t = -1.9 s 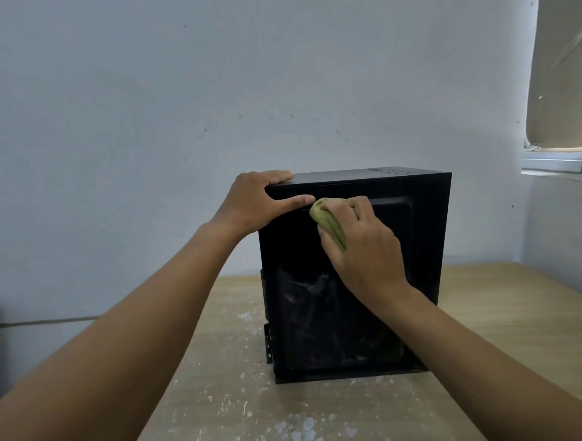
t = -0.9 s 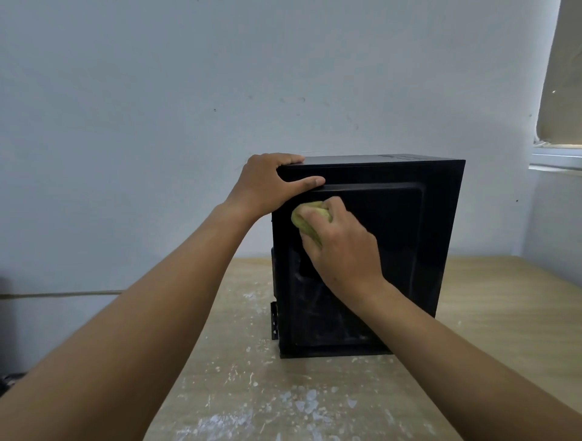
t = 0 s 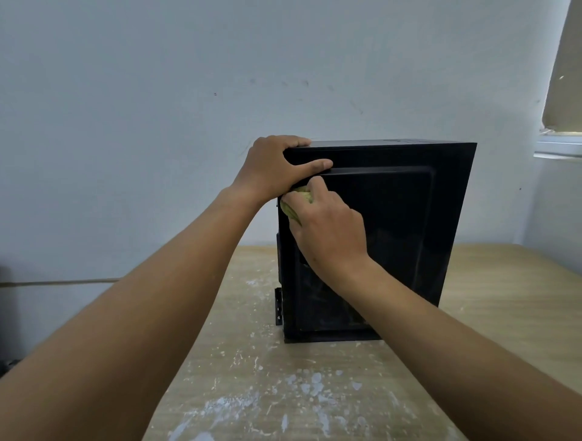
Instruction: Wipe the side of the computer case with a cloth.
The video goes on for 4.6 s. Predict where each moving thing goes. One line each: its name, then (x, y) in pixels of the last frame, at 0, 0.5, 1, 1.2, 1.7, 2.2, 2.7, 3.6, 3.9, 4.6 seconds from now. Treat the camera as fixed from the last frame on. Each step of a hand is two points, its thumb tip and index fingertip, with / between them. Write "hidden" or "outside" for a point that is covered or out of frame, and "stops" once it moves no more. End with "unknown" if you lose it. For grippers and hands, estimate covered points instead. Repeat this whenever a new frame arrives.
yellow-green cloth: (293, 206) (290, 265) (290, 210) (287, 213) (290, 267) (309, 222) (330, 264) (340, 265) (378, 198) (362, 274)
left hand: (329, 163)/(311, 144) (329, 162)/(309, 143) (329, 163)/(310, 144) (329, 163)/(310, 144) (329, 163)/(309, 144) (330, 165)/(310, 147) (347, 173)/(320, 143) (355, 179)/(322, 144) stops
right hand: (300, 217)/(296, 207) (312, 313)/(297, 282) (295, 222)/(294, 208) (297, 231)/(290, 217) (303, 303)/(289, 277) (301, 232)/(304, 216) (327, 282)/(328, 260) (340, 282)/(338, 264) (369, 204)/(371, 184) (363, 296)/(361, 275)

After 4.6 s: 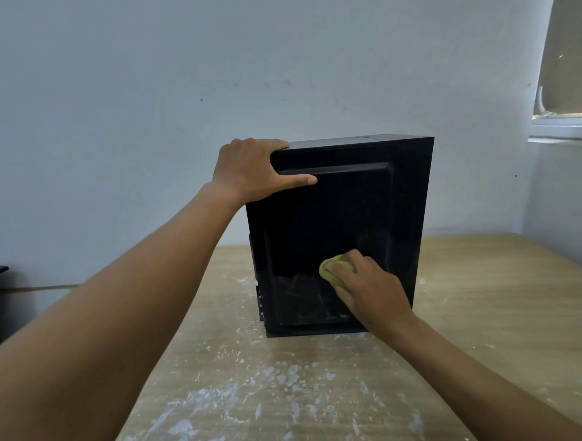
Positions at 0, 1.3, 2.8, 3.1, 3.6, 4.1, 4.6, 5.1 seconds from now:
yellow-green cloth: (334, 270) (373, 247) (389, 192) (379, 251) (416, 219) (405, 229) (408, 251) (415, 192)
left hand: (314, 178)/(288, 149) (313, 177)/(287, 148) (317, 178)/(290, 147) (316, 178)/(292, 147) (389, 190)/(364, 138) stops
right hand: (336, 291)/(332, 271) (365, 256)/(364, 240) (379, 195)/(382, 176) (372, 261)/(371, 242) (405, 225)/(408, 204) (395, 233)/(400, 216) (397, 255)/(404, 235) (406, 193)/(413, 178)

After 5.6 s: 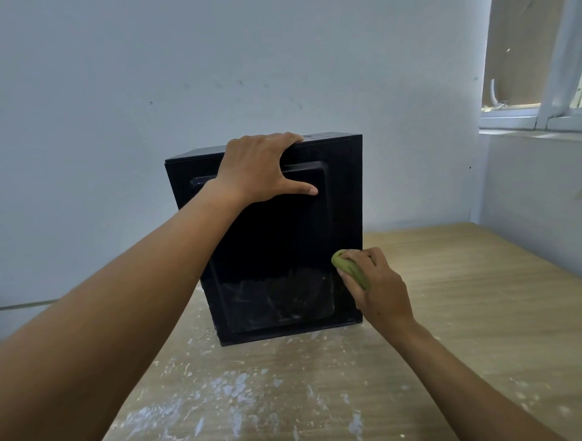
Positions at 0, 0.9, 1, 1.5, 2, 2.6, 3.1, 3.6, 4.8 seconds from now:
yellow-green cloth: (349, 267) (352, 167) (349, 190) (351, 287) (355, 253) (353, 272) (355, 296) (348, 239) (348, 278)
right hand: (338, 272)/(340, 255) (341, 166)/(348, 152) (339, 193)/(344, 176) (342, 291)/(343, 275) (345, 256)/(352, 242) (343, 277)/(349, 266) (347, 300)/(349, 285) (337, 240)/(343, 226) (338, 281)/(339, 266)

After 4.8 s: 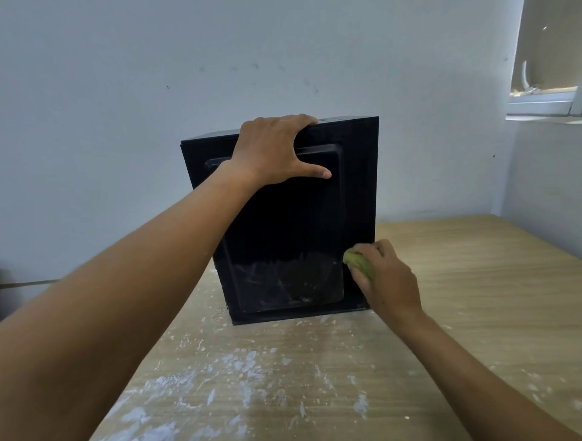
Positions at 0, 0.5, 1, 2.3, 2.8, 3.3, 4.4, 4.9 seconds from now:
yellow-green cloth: (359, 264) (359, 203) (357, 288) (360, 303) (344, 221) (341, 272) (334, 226) (326, 281)
left hand: (332, 173)/(314, 119) (331, 174)/(314, 120) (331, 173)/(314, 119) (331, 174)/(314, 120) (295, 175)/(274, 127) stops
right hand: (349, 267)/(350, 252) (350, 205)/(355, 188) (351, 296)/(352, 281) (354, 314)/(351, 297) (334, 223)/(340, 203) (334, 281)/(332, 266) (326, 225)/(328, 209) (318, 289)/(315, 277)

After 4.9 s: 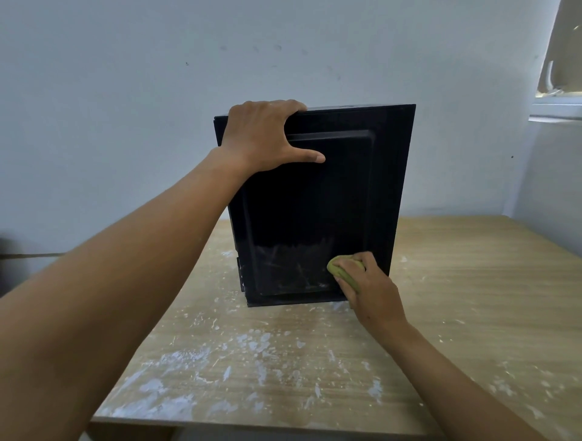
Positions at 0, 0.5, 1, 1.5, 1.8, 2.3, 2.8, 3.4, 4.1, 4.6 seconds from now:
yellow-green cloth: (344, 269) (338, 271) (330, 212) (323, 280) (323, 288) (312, 216) (313, 277) (306, 267) (296, 260) (298, 292)
left hand: (325, 157)/(303, 110) (325, 157)/(303, 109) (325, 157)/(304, 108) (325, 156)/(304, 110) (321, 158)/(303, 110) (292, 158)/(271, 111) stops
right hand: (335, 277)/(333, 264) (329, 276)/(326, 266) (321, 215)/(322, 201) (318, 297)/(314, 279) (323, 308)/(317, 289) (303, 220)/(305, 206) (305, 286)/(306, 271) (299, 279)/(298, 263) (290, 272)/(288, 256) (307, 324)/(291, 302)

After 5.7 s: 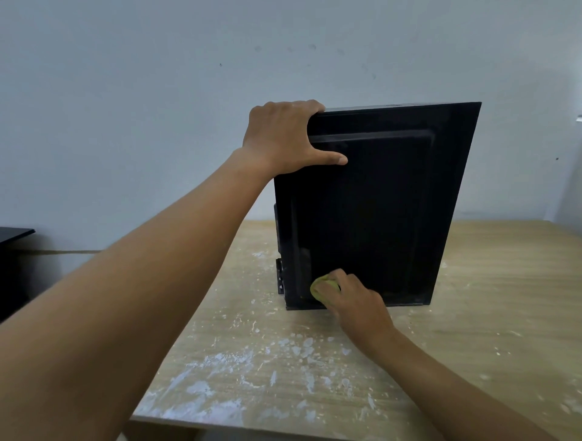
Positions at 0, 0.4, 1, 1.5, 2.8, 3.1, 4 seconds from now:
yellow-green cloth: (324, 288) (326, 279) (310, 249) (311, 300) (295, 267) (291, 211) (296, 295)
left hand: (347, 157)/(322, 110) (336, 152)/(315, 114) (328, 149)/(309, 117) (327, 149)/(305, 117) (323, 158)/(292, 116) stops
right hand: (336, 312)/(320, 291) (323, 293)/(320, 277) (303, 257)/(304, 245) (318, 324)/(306, 302) (296, 279)/(292, 266) (287, 216)/(290, 205) (304, 320)/(296, 301)

